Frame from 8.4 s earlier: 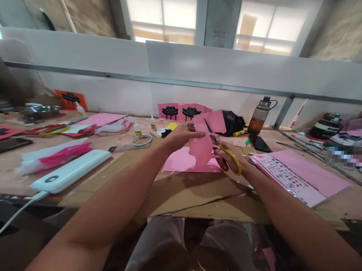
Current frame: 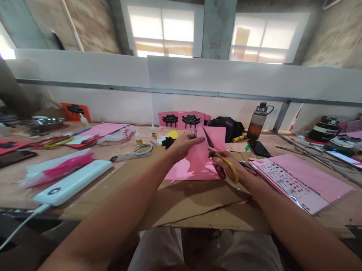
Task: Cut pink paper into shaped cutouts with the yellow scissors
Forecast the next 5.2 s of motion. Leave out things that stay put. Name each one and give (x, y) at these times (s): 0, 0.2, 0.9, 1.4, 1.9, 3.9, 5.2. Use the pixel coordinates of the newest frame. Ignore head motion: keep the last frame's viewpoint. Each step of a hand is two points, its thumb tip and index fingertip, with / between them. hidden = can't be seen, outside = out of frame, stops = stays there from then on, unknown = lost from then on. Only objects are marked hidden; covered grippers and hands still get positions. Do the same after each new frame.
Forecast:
pink paper cutout: (199, 151) (198, 152) (198, 152) (197, 153) (198, 152) (196, 152) (186, 155)
left hand: (206, 140)/(201, 144) (205, 139)/(201, 144) (205, 140)/(201, 144) (205, 140)/(199, 144) (204, 140)/(200, 144) (205, 141)/(200, 145) (199, 143)/(193, 146)
right hand: (210, 159)/(215, 167) (210, 160)/(216, 167) (210, 160)/(215, 165) (211, 160)/(215, 165) (210, 160)/(216, 168) (210, 158)/(219, 167) (211, 158)/(211, 155)

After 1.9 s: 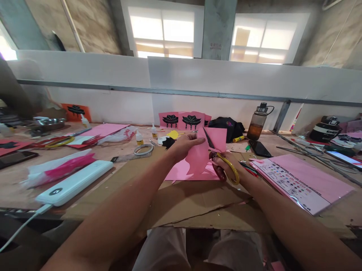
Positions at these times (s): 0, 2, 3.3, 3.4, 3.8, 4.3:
yellow-handled scissors: (218, 155) (218, 154) (220, 153) (220, 153) stops
pink paper cutout: (199, 152) (197, 152) (188, 155) (190, 156) (196, 169) (197, 169)
left hand: (205, 140)/(201, 144) (206, 141)/(201, 145) (200, 143)/(194, 146) (202, 142)/(197, 146) (212, 158)/(209, 155) (213, 161)/(215, 149)
right hand: (211, 160)/(217, 168) (211, 158)/(220, 167) (212, 158)/(212, 155) (212, 156)/(212, 153) stops

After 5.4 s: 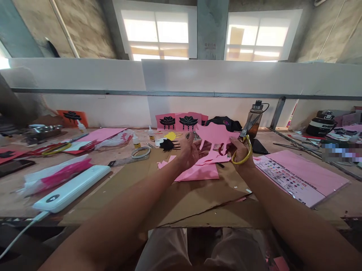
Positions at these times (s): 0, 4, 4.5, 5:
yellow-handled scissors: (245, 138) (223, 147) stops
pink paper cutout: (215, 136) (203, 133) stops
left hand: (195, 131)/(205, 142) (203, 138)/(208, 141) stops
right hand: (229, 138)/(234, 141) (217, 142)/(219, 148) (218, 142)/(220, 148) (217, 142)/(222, 150)

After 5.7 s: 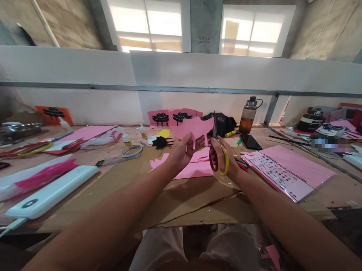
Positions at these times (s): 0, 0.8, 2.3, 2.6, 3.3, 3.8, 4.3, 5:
yellow-handled scissors: (217, 145) (227, 136) (223, 135) (213, 145) (210, 150) stops
pink paper cutout: (194, 129) hidden (201, 133) (185, 121) (185, 119) stops
right hand: (209, 141)/(212, 146) (219, 130)/(220, 133) (212, 140)/(213, 135) (204, 146)/(207, 149) (199, 153)/(206, 159) stops

